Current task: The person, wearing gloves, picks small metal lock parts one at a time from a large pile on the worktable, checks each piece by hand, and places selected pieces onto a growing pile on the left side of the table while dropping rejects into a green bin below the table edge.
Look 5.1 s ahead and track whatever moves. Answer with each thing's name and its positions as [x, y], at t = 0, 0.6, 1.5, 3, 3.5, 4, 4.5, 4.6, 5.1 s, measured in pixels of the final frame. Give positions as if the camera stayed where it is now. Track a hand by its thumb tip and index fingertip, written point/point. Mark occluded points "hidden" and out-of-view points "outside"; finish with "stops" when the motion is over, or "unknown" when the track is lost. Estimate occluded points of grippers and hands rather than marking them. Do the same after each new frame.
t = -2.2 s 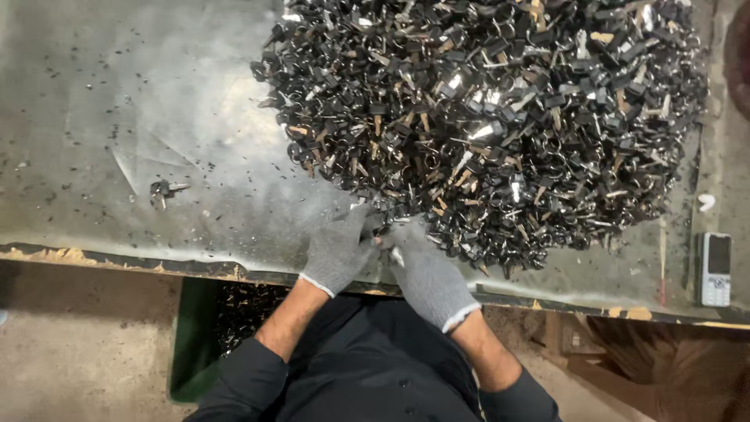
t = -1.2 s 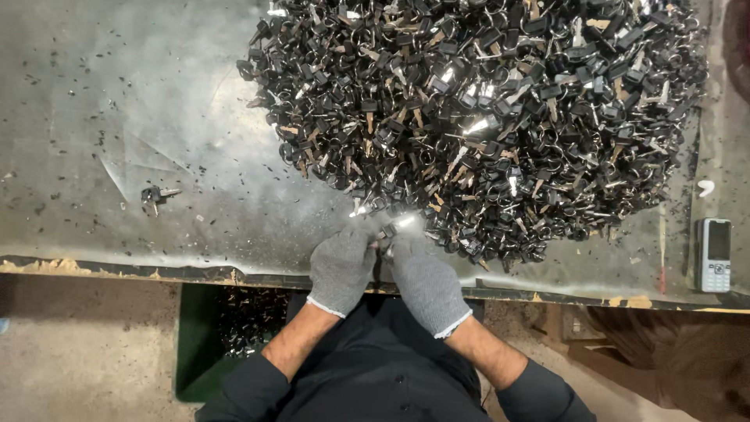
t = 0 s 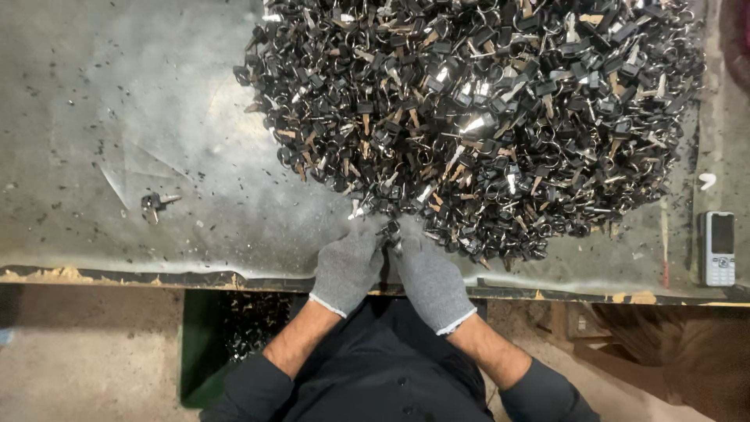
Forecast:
black-headed keys on a ring: [390, 232] [391, 237] [107, 176] stops
black-headed keys on a ring: hidden hidden [384, 237] [380, 247] [380, 250] [384, 250] [377, 250] [372, 250] hidden
left hand: [377, 250]/[383, 223] [378, 254]/[381, 229] [375, 243]/[377, 220] [370, 260]/[372, 228] [363, 257]/[372, 238] [364, 264]/[366, 256] [368, 273]/[350, 280] [358, 257]/[347, 242] [387, 266]/[386, 260]
right hand: [399, 254]/[411, 220] [405, 256]/[416, 232] [380, 282]/[388, 263] [391, 265]/[405, 259] [392, 269]/[402, 258] [394, 274]/[406, 260] [385, 278]/[390, 258] [392, 291]/[395, 268] [395, 304]/[399, 289]

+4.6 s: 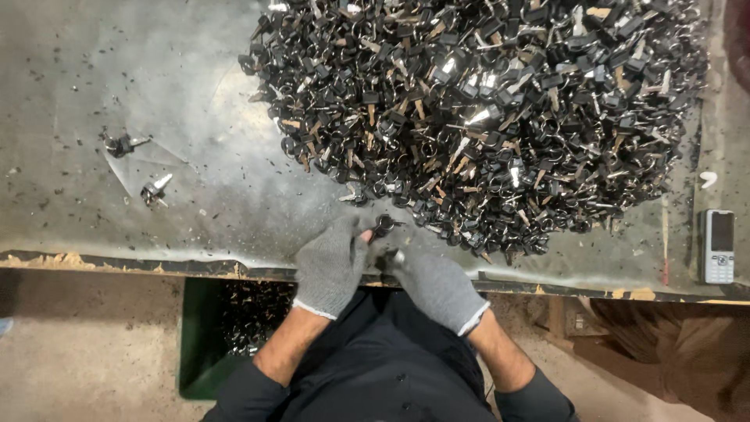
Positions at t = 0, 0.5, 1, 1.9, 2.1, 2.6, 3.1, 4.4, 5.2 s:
black-headed keys on a ring: hidden hidden [379, 225] [388, 216] [391, 218] [394, 220] [390, 226] [397, 218] [96, 200]
left hand: [370, 230]/[359, 216] [397, 243]/[396, 236] [378, 235]/[378, 214] [377, 230]/[381, 226] [378, 234]/[391, 208] [372, 235]/[396, 204] [374, 237]/[387, 214] [381, 235]/[388, 217] [389, 236]/[397, 212]
right hand: [401, 269]/[404, 247] [402, 284]/[407, 269] [401, 254]/[406, 227] [402, 246]/[407, 227] [400, 240]/[408, 225] [404, 241]/[412, 239] [403, 242]/[409, 236] [406, 230]/[416, 227] [414, 253]/[424, 245]

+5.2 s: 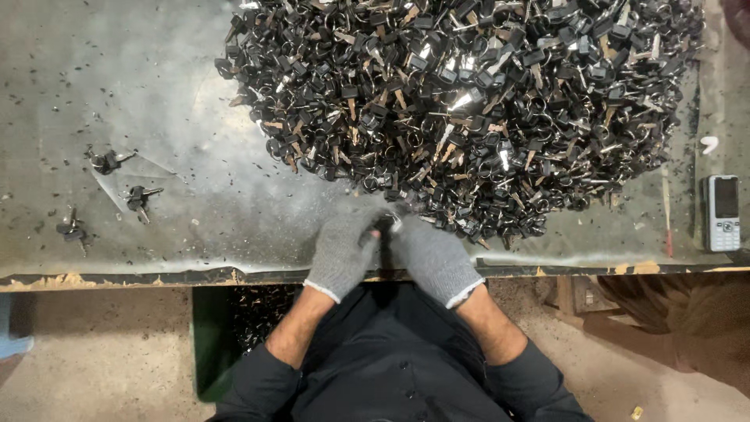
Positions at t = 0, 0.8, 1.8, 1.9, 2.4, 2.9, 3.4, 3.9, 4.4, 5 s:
left hand: [375, 236]/[381, 211] [369, 229]/[375, 206] [370, 226]/[374, 207] [378, 229]/[377, 211] [376, 227]/[381, 214] [376, 227]/[388, 215] [369, 231]/[376, 211] [369, 231]/[375, 216] [367, 225]/[360, 201] [371, 228]/[378, 206]
right hand: [403, 250]/[413, 241] [395, 236]/[400, 221] [400, 241]/[406, 225] [399, 234]/[406, 226] [404, 226]/[405, 200] [393, 240]/[399, 222] [400, 245]/[410, 222] [410, 245]/[410, 230] [396, 252]/[397, 209] [403, 234]/[407, 206]

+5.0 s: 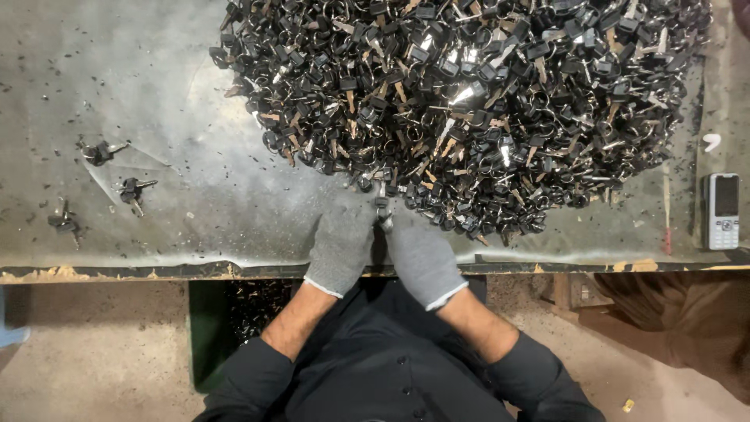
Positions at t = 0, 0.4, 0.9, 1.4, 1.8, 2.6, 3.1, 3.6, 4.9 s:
black-headed keys on a ring: [382, 209] [385, 211] [382, 210] [387, 218] [378, 218] [178, 195] stops
left hand: [365, 227]/[372, 205] [364, 221]/[374, 205] [367, 226]/[368, 200] [366, 229]/[370, 211] [365, 232]/[359, 232] [395, 253]/[378, 256] [383, 261]/[386, 239] [373, 229]/[373, 217] [368, 226]/[368, 221]
right hand: [397, 234]/[402, 205] [395, 231]/[402, 217] [396, 236]/[401, 226] [401, 238]/[404, 223] [389, 243]/[398, 229] [394, 268]/[394, 247] [407, 239]/[411, 231] [402, 218]/[418, 214] [389, 227]/[396, 209]

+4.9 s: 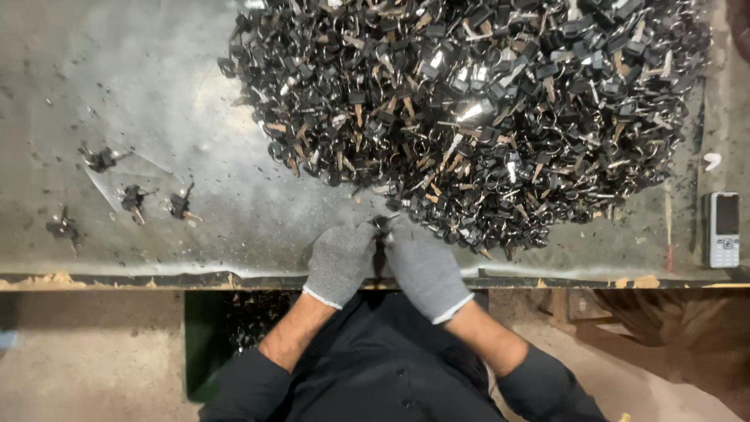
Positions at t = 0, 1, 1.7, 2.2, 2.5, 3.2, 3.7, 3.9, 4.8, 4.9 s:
left hand: [371, 239]/[371, 234] [373, 244]/[363, 243] [376, 230]/[375, 204] [365, 238]/[375, 218] [371, 236]/[373, 215] [371, 234]/[376, 204] [375, 237]/[383, 214] [375, 238]/[380, 215] [375, 239]/[377, 222] [374, 239]/[374, 221]
right hand: [393, 241]/[400, 224] [405, 252]/[406, 219] [379, 271]/[387, 250] [383, 244]/[393, 224] [387, 248]/[395, 225] [399, 243]/[404, 234] [399, 240]/[410, 235] [396, 238]/[409, 236] [398, 250]/[406, 236] [405, 250]/[412, 239]

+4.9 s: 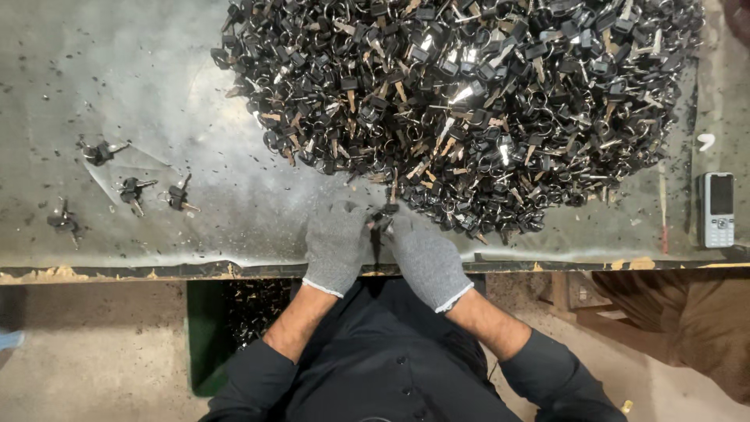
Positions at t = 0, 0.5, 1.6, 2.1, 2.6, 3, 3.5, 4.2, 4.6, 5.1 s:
black-headed keys on a ring: [383, 216] [377, 218] [129, 135] stops
left hand: [367, 227]/[366, 209] [365, 228]/[375, 211] [364, 218]/[369, 186] [364, 223]/[367, 203] [364, 221]/[368, 204] [367, 223]/[370, 214] [360, 220]/[366, 202] [369, 230]/[362, 229] [351, 210]/[352, 182] [360, 215]/[360, 202]
right hand: [397, 237]/[404, 226] [384, 234]/[395, 225] [391, 232]/[396, 225] [395, 223]/[405, 209] [392, 224]/[398, 214] [389, 220]/[395, 212] [385, 222]/[396, 216] [383, 229]/[387, 211] [375, 243]/[377, 193] [387, 237]/[390, 223]

